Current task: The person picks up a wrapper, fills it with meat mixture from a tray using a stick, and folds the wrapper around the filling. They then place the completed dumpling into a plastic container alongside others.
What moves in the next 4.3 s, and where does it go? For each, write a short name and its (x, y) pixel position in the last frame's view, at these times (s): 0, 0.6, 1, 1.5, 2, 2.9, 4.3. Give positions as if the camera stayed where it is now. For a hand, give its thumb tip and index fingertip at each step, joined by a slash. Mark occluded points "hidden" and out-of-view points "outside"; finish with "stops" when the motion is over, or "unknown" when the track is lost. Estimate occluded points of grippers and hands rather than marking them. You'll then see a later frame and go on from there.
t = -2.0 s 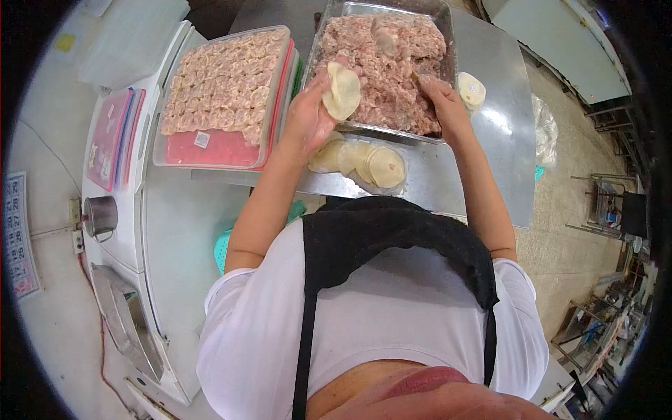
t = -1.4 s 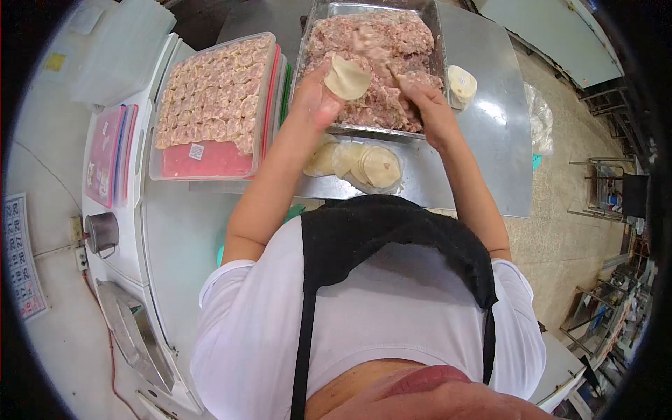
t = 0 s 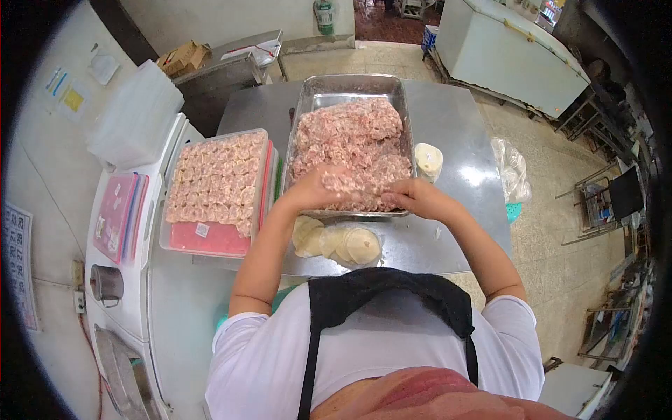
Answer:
wooden filling stick: (370, 191) (390, 178) (387, 189) (407, 194) (400, 186) (344, 214) (332, 211)
dumpling wrapper with meat filling: (338, 183) (334, 182) (334, 185) (355, 189) (346, 191) (213, 233) hidden
left hand: (351, 200)/(351, 183) (352, 191)/(346, 171) (346, 184)/(339, 175) (380, 202)/(366, 172) (368, 208)/(358, 177) (214, 242)/(201, 205) (250, 273)/(246, 245)
right hand: (387, 194)/(390, 196) (416, 190)/(418, 190) (411, 197)/(406, 185) (436, 198)/(428, 195) (438, 203)/(433, 188) (358, 244)/(351, 240) (352, 242)/(345, 242)

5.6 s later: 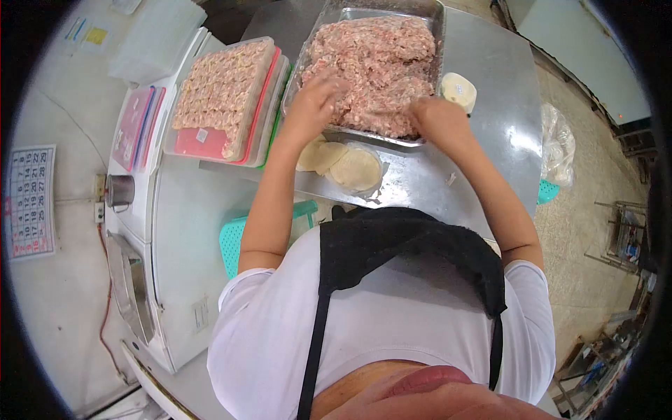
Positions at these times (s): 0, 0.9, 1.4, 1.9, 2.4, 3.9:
wooden filling stick: (393, 109) (402, 130) (367, 71) (343, 83) (380, 70) (305, 111)
dumpling wrapper with meat filling: hidden (323, 155) (325, 84) (314, 74) (330, 59) (284, 102)
left hand: (339, 96)/(345, 85) (316, 139)/(325, 144) (285, 64)/(327, 59) (268, 53)/(316, 46) (343, 69)/(333, 34) (295, 124)/(298, 92)
right hand: (411, 113)/(421, 113) (412, 130)/(423, 133) (377, 83)/(377, 97) (380, 94)/(387, 91) (409, 79)/(406, 96) (345, 122)/(347, 111)

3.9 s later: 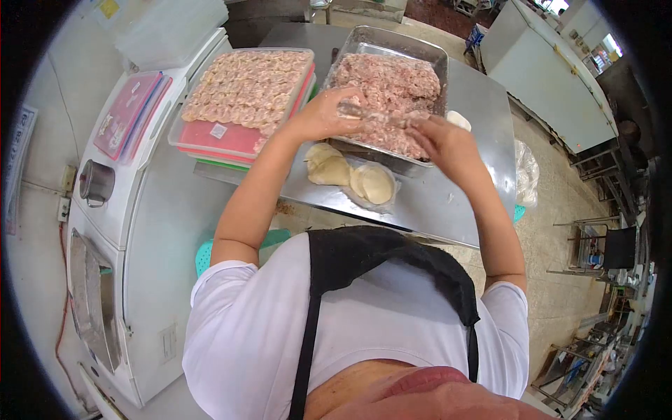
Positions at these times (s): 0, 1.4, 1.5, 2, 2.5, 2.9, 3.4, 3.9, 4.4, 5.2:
wooden filling stick: (380, 117) (390, 126) (396, 118) (415, 110) (421, 110) (391, 122) (387, 117) (384, 111) (380, 105) (399, 106)
dumpling wrapper with meat filling: (350, 107) (251, 128) stops
dumpling wrapper with meat filling: hidden hidden hidden hidden (386, 174) (361, 157) (343, 165) (326, 164) (357, 95) (365, 106)
left hand: (363, 127)/(363, 101) (250, 133)/(251, 100) (250, 132)/(255, 99) (371, 168)/(377, 151) (386, 171)/(383, 170) (365, 151)/(362, 149) (341, 162)/(343, 155) (320, 153)/(327, 152) (333, 69)/(358, 66) (347, 85)/(363, 82)
right hand: (417, 131)/(416, 123) (401, 153)/(394, 154) (410, 144)/(402, 146) (429, 112)/(432, 115) (435, 111)/(440, 114) (412, 123)/(413, 123) (382, 139)/(388, 144) (358, 125)/(364, 126) (386, 112)/(389, 121) (425, 122)/(427, 124)

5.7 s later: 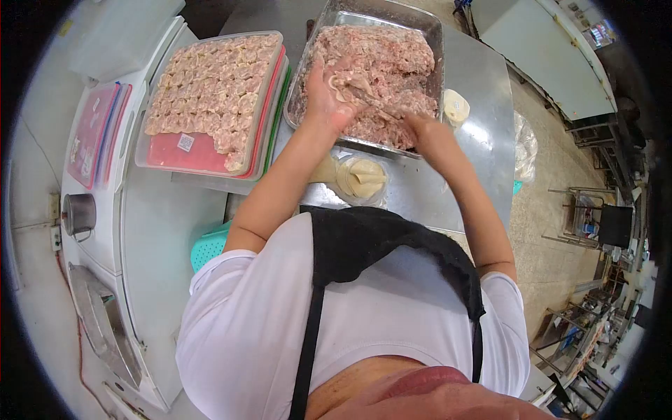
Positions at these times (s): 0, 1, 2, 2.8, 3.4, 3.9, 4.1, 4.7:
wooden filling stick: (376, 104) (409, 120) (412, 109) (302, 141) (355, 153) (367, 136) (377, 105) (399, 97)
dumpling wrapper with meat filling: (348, 87) (378, 111) (363, 98) (271, 119) (196, 142) (206, 141) stops
left hand: (318, 56)/(354, 61) (388, 133)/(390, 107) (381, 108)/(367, 97) (285, 141)/(279, 106) (200, 153)/(178, 118) (208, 150)/(191, 111) (218, 142)/(197, 109) (384, 181)/(387, 169)
right hand: (413, 123)/(411, 117) (426, 123)/(423, 124) (441, 123)/(439, 115) (350, 162)/(364, 156) (369, 179)/(369, 194) (377, 161)/(376, 167) (400, 143)/(397, 147) (419, 102)/(422, 106)

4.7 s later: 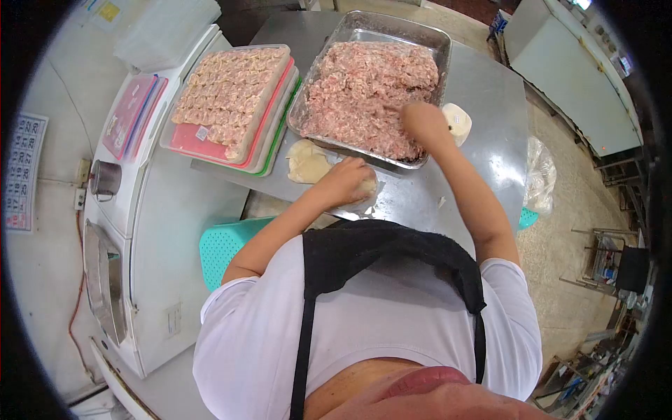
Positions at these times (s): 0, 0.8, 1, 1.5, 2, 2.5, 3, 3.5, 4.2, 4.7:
wooden filling stick: (393, 107) (357, 127) (348, 121) (326, 106) (349, 101) (361, 108) (396, 83) (389, 121) (401, 106) (311, 114)
dumpling wrapper with meat filling: (363, 184) (344, 164) (313, 138) (315, 160) (308, 125) (337, 99) (351, 81) (362, 116) (343, 107) (268, 116)
left hand: (368, 186)/(372, 175) (332, 152)/(336, 153) (307, 137)/(306, 134) (313, 158)/(323, 147) (293, 110)/(309, 105) (301, 79)/(337, 75) (336, 71)/(350, 64) (366, 125)/(373, 107) (355, 118)/(352, 91) (281, 132)/(284, 100)
right hand: (412, 112)/(416, 117) (369, 127)/(376, 133) (342, 133)/(346, 134) (339, 110)/(343, 110) (355, 111)/(364, 125) (388, 123)/(392, 120) (427, 99)/(422, 101) (406, 122)/(407, 122) (435, 121)/(430, 122) (344, 126)/(351, 116)

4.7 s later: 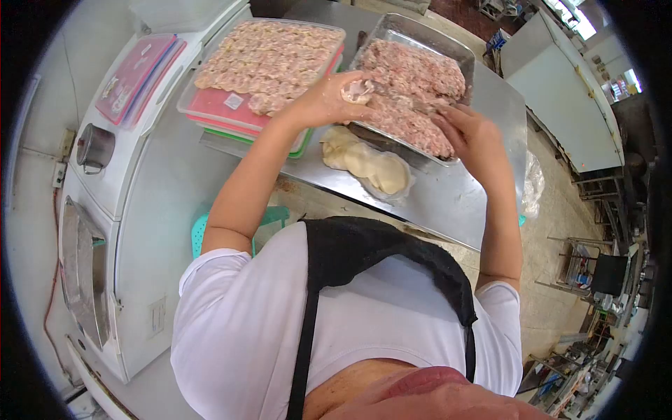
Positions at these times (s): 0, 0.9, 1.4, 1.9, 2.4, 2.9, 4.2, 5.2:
wooden filling stick: (405, 100) (396, 115) (413, 97) (393, 99) (372, 101) (380, 92) (425, 93) (456, 93)
dumpling wrapper with meat filling: (357, 91) (243, 101) stops
dumpling wrapper with meat filling: hidden hidden hidden (400, 175) (382, 149) (371, 141) (393, 94) (431, 79)
left hand: (374, 109)/(371, 81) (244, 107)/(242, 71) (283, 104)/(282, 76) (400, 182)/(402, 170) (371, 138)/(374, 138) (367, 144)/(368, 143) (380, 78)/(391, 76) (443, 83)/(432, 61)
right hand: (441, 119)/(441, 111) (401, 140)/(392, 147) (433, 101)/(443, 109) (389, 107)/(391, 106) (393, 106)/(395, 106) (401, 93)/(406, 97) (429, 105)/(420, 113) (480, 117)/(471, 121)

